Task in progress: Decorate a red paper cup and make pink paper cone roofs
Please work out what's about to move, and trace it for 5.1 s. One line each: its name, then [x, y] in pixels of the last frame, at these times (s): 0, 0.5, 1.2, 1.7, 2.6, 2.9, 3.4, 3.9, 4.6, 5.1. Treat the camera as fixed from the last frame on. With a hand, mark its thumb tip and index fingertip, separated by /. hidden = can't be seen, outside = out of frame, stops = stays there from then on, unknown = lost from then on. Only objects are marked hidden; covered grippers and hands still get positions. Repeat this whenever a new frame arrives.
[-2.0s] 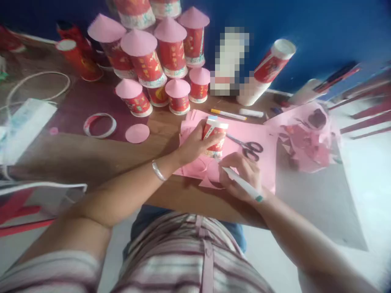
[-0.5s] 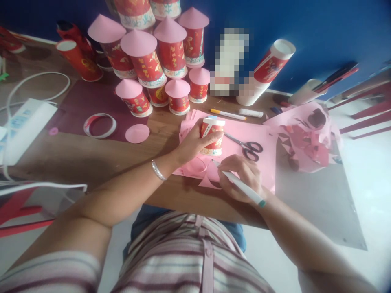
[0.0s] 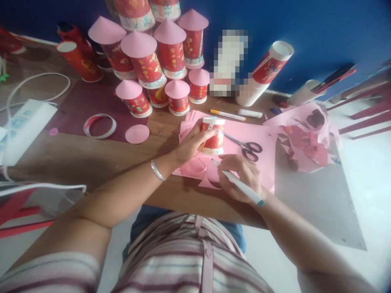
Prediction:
left hand: [216, 129]/[216, 125] [219, 129]/[213, 123] [221, 133]/[214, 125] [219, 128]/[215, 125] [221, 130]/[215, 126] [222, 130]/[216, 126] [222, 130]/[215, 126] [222, 130]/[216, 126] [222, 130]/[216, 125] [225, 132]/[216, 126]
right hand: [222, 170]/[219, 172] [224, 167]/[221, 170] [224, 167]/[220, 169] [225, 165]/[221, 166] [225, 162]/[221, 164] [225, 161]/[221, 163] [223, 164]/[221, 166] [224, 164]/[220, 164] [225, 165]/[221, 167] [225, 163]/[220, 163]

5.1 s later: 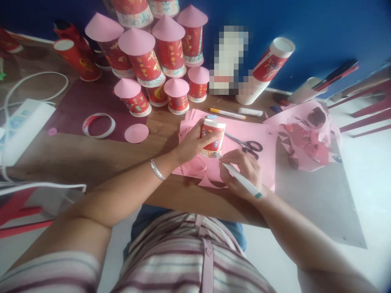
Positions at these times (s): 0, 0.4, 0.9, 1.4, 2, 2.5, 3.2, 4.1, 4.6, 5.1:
left hand: [225, 131]/[216, 125] [225, 131]/[216, 126] [225, 131]/[216, 126] [226, 131]/[216, 127] [225, 131]/[216, 126] [225, 131]/[216, 126] [223, 129]/[214, 125] [214, 129]/[215, 121] [213, 130]/[215, 122] [221, 132]/[214, 124]

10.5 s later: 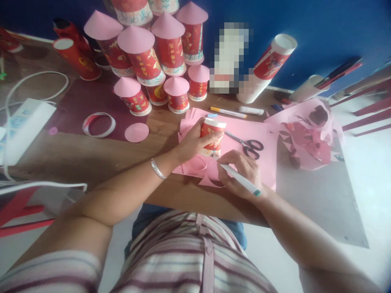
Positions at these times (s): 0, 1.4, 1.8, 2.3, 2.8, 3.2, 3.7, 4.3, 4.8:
left hand: [227, 132]/[216, 126] [224, 131]/[215, 125] [226, 131]/[216, 125] [227, 132]/[216, 125] [227, 134]/[216, 127] [221, 130]/[214, 121] [215, 128]/[214, 119] [221, 131]/[215, 123] [226, 132]/[215, 125]

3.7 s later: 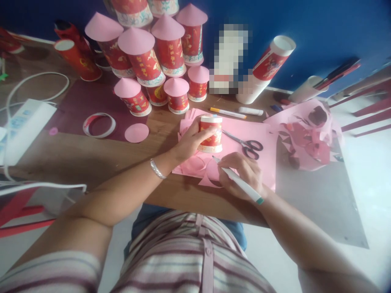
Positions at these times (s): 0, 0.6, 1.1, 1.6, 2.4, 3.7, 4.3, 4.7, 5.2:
white marker with green end: [240, 183] [240, 179] [237, 177] stops
left hand: [215, 128]/[213, 119] [221, 132]/[214, 124] [225, 133]/[215, 125] stops

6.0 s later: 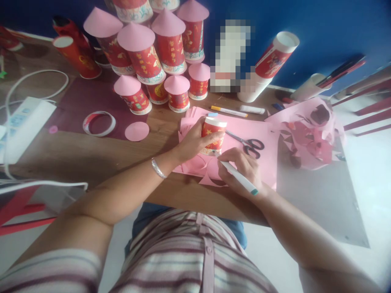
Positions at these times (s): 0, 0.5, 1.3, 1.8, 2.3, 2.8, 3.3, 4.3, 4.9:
left hand: [226, 133]/[217, 121] [226, 133]/[217, 124] [225, 133]/[217, 121] [225, 133]/[217, 121] [226, 134]/[216, 120] [227, 133]/[217, 121] [227, 134]/[218, 122] [213, 125]/[214, 118] [225, 133]/[214, 121]

